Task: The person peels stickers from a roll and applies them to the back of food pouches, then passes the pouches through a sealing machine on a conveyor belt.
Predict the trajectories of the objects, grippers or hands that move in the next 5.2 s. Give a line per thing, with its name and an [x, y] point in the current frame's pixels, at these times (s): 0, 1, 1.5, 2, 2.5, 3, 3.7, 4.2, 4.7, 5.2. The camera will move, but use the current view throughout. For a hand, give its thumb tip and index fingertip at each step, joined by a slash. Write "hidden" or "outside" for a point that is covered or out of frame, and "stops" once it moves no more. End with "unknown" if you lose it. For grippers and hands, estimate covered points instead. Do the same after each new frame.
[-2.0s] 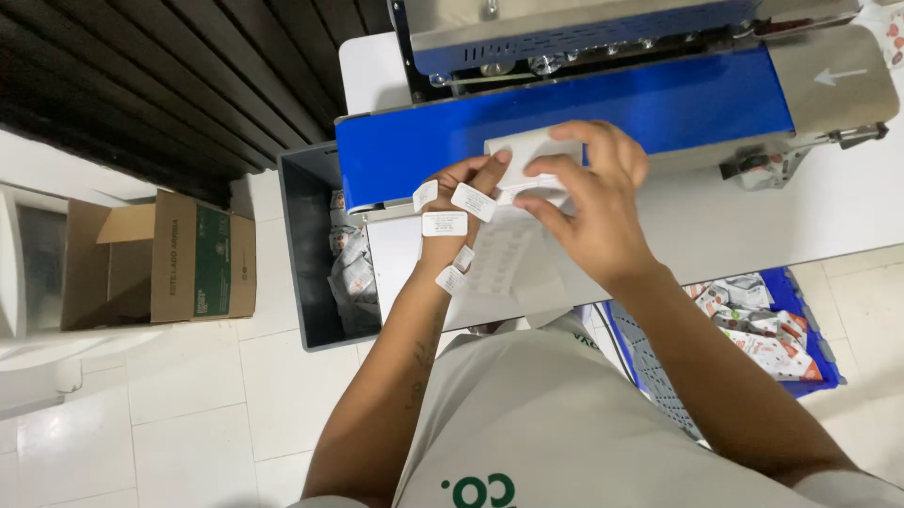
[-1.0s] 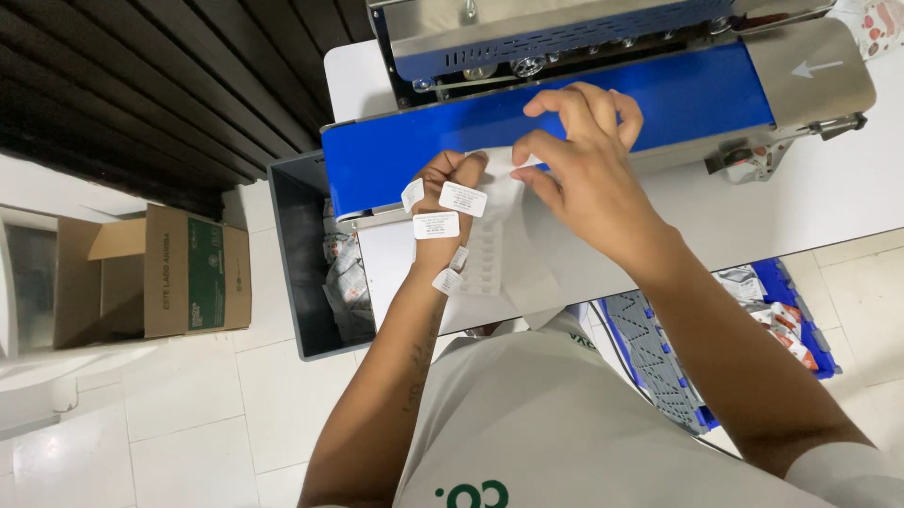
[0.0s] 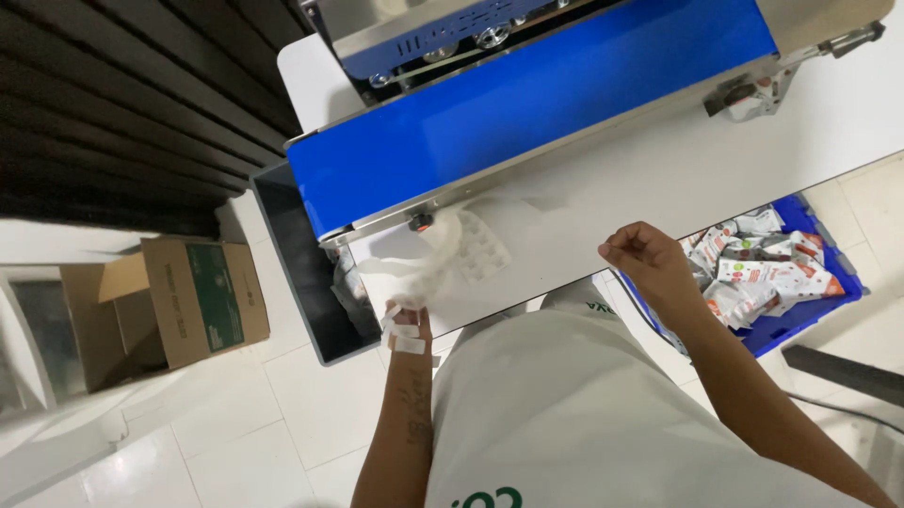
white sticker backing strip: [441, 251] [548, 234] stops
small white label sticker: hidden hidden [843, 273] [898, 226] [903, 138] [822, 120] outside outside outside outside
small white label sticker: [449, 272] [644, 280] [818, 276] [821, 248] [870, 168] outside outside outside outside outside
small white label sticker: [442, 302] [634, 300] [803, 275] [805, 249] [849, 182] outside outside outside outside [890, 47]
small white label sticker: hidden [615, 266] [790, 250] [799, 229] [834, 147] outside outside outside outside outside
left hand: [419, 305]/[404, 306] [630, 241]/[630, 231] [852, 258]/[819, 261] [853, 228]/[832, 234] outside/[875, 125] outside outside outside outside outside
right hand: [603, 252]/[611, 247] [810, 273]/[811, 262] [852, 271]/[839, 272] outside/[885, 223] outside/[900, 144] [845, 127]/[832, 124] outside outside outside outside

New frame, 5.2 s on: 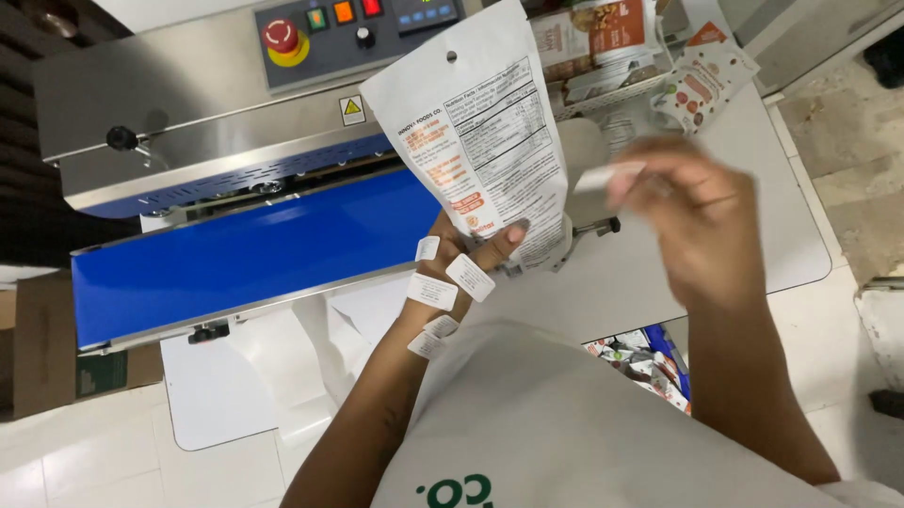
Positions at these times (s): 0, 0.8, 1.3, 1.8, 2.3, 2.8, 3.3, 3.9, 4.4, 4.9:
white food pouch: [477, 144] [447, 162] [447, 158] [485, 142] [523, 74] [547, 69] [501, 77] [222, 198] stops
white food pouch: [621, 133] [621, 133] [621, 133] [621, 133] [621, 133] [621, 133] [621, 133] [621, 133] [631, 88] [463, 87]
small white label sticker: [607, 176] [515, 228] [515, 229] [528, 217] [531, 208] hidden hidden hidden hidden hidden
small white label sticker: [470, 277] [462, 290] [465, 287] [464, 276] [471, 255] [499, 202] [459, 181] [334, 242] [500, 193] [476, 199]
small white label sticker: [432, 291] [425, 302] [428, 304] [431, 295] [438, 265] [478, 221] [444, 201] [313, 268] [465, 202] [452, 226]
small white label sticker: [428, 248] [417, 259] [419, 261] [428, 253] [440, 224] [463, 191] [421, 186] [286, 240] [469, 166] [419, 192]
left hand: [524, 230]/[501, 184] [524, 251]/[493, 198] [514, 232]/[486, 198] [517, 216]/[491, 195] [527, 205]/[509, 170] [520, 148]/[529, 157] [469, 148]/[467, 165] [341, 188]/[342, 183] [549, 144]/[546, 122] [509, 139]/[462, 110]
right hand: [620, 183]/[617, 168] [521, 235]/[534, 178] [516, 236]/[539, 177] [544, 213]/[585, 144] [546, 207]/[574, 136] [572, 132]/[566, 138] [521, 104]/[520, 116] [620, 163]/[667, 164] [683, 107]/[675, 107] [491, 210]/[492, 199]

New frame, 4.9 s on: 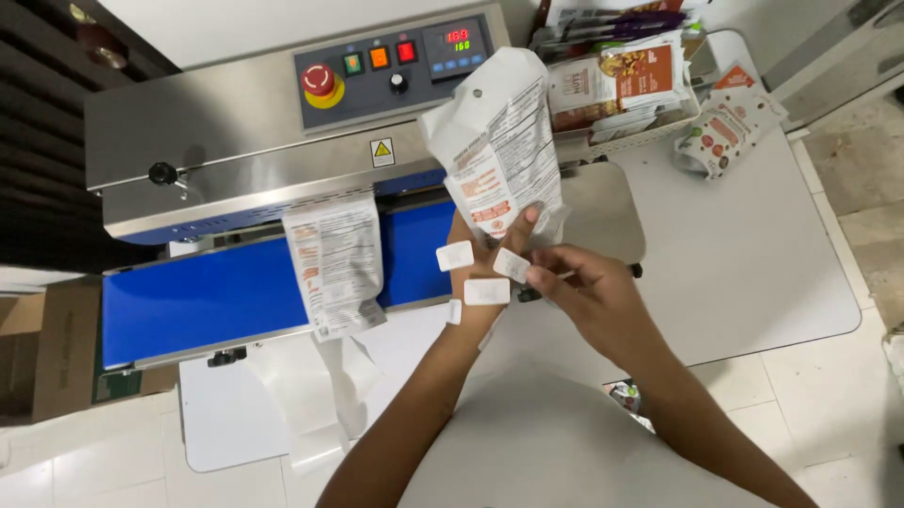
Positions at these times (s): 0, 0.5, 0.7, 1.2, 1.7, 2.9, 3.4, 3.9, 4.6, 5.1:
white food pouch: [501, 152] [498, 200] [507, 208] [515, 216] [517, 220] [514, 230] stops
small white label sticker: [511, 265] [573, 263] [551, 268] [543, 268] [551, 267] [546, 269] [540, 274] [541, 275] hidden hidden
small white label sticker: [486, 291] [452, 305] [456, 312] [460, 317] [459, 315] [459, 322] [459, 326] [466, 328] [463, 332] [457, 331]
small white label sticker: [455, 255] [447, 271] [453, 277] [456, 280] [460, 280] [458, 288] stops
left hand: [548, 214]/[500, 176] [534, 224]/[508, 220] [531, 233]/[514, 231] [538, 247]/[522, 235] [531, 241]/[524, 243] [534, 249]/[524, 249] [544, 255]/[525, 251] [554, 252]/[523, 255] [578, 264]/[536, 244] [558, 263]/[525, 241]
right hand: [526, 278]/[527, 265] [592, 267]/[589, 269] [564, 268]/[564, 272] [558, 267]/[559, 272] [566, 266]/[565, 270] [559, 266]/[559, 275] [555, 271]/[556, 277] [556, 271]/[573, 241] [553, 270]/[559, 223] [557, 264]/[561, 230]

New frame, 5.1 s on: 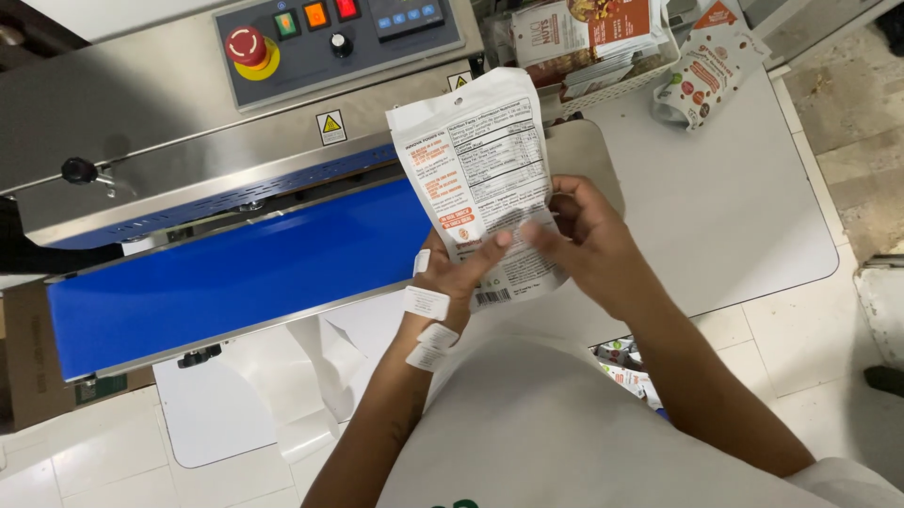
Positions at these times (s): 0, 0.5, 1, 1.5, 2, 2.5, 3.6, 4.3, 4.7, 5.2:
white food pouch: [477, 186] [499, 147] [565, 40] [513, 67] [66, 350] stops
white food pouch: hidden hidden hidden hidden [553, 248] [635, 187] [400, 138] [462, 170] stops
small white label sticker: [427, 302] [424, 295] [479, 229] [450, 206] [326, 281] [313, 331] [440, 311] [524, 228] [517, 234] [515, 233]
small white label sticker: [421, 261] [424, 254] [461, 201] [427, 188] [296, 268] [274, 315] [398, 244] [411, 265] stops
left hand: [528, 221]/[494, 199] [526, 241]/[500, 217] [512, 157]/[519, 163] [470, 150]/[474, 176] [335, 211]/[319, 206] [305, 239]/[291, 226] [463, 172]/[413, 150] [470, 210]/[466, 193] [464, 211]/[472, 189] [467, 212]/[476, 193]
right hand: [527, 222]/[531, 184] [555, 217]/[540, 177] [579, 148]/[572, 147] [515, 110]/[516, 126] [588, 139]/[594, 127] [657, 209]/[647, 213] [465, 310]/[468, 291] [535, 225]/[544, 221] [523, 232]/[534, 228] [525, 229]/[535, 228]

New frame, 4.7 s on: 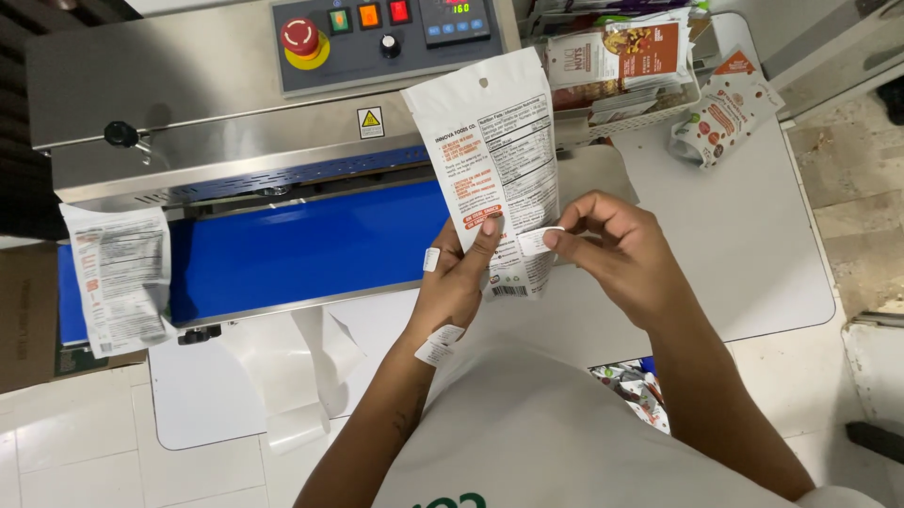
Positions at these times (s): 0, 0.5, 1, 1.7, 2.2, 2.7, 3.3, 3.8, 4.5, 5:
white food pouch: [492, 172] [491, 172] [489, 178] [491, 184] [498, 178] [504, 179] [569, 219] [558, 203] [459, 221] [459, 221]
white food pouch: hidden hidden hidden hidden hidden hidden [623, 139] [623, 139] [623, 139] [709, 71]
small white label sticker: [431, 260] [432, 260] [437, 262] [438, 263] [432, 260] [434, 261] [473, 231] [474, 191] [278, 269] [483, 222]
left hand: [494, 210]/[501, 192] [496, 211]/[504, 196] [527, 226]/[506, 203] [532, 228]/[499, 216] [564, 220]/[500, 200] [558, 229]/[509, 198] [552, 202]/[549, 216] [519, 161]/[515, 185] [327, 214]/[329, 209] [555, 212]/[537, 147]
right hand: [545, 238]/[556, 235] [547, 236]/[556, 235] [547, 237]/[556, 234] [554, 225]/[572, 195] [537, 236]/[556, 185] [552, 230]/[566, 186] [606, 183]/[595, 187] [576, 141]/[572, 151] [640, 153]/[660, 150] [675, 116]/[676, 111]

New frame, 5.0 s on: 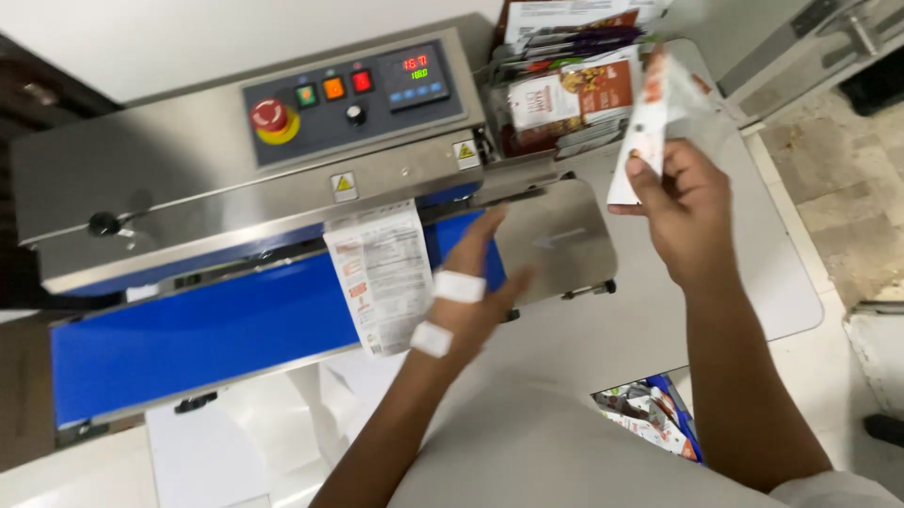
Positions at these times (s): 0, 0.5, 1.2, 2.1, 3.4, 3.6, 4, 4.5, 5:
white food pouch: [653, 130] [543, 196] [450, 252] [450, 260] [457, 253] [458, 247] [543, 291] [531, 255] [462, 280]
small white label sticker: [458, 286] [459, 284] [527, 306] [496, 316] hidden hidden hidden hidden hidden
left hand: [525, 271]/[501, 212] [506, 264]/[498, 199] [473, 269]/[464, 244] [502, 309]/[471, 275] [498, 318]/[474, 277] [499, 316]/[479, 277] [532, 278]/[538, 278] [490, 216]/[498, 241] [380, 241]/[385, 250]
right hand: [628, 171]/[629, 164] [510, 330]/[505, 296] [545, 303]/[543, 310] [512, 309]/[515, 321] [515, 298]/[519, 252] [517, 296]/[523, 253] [578, 228]/[563, 235] [536, 192]/[539, 213] [531, 198]/[537, 197]

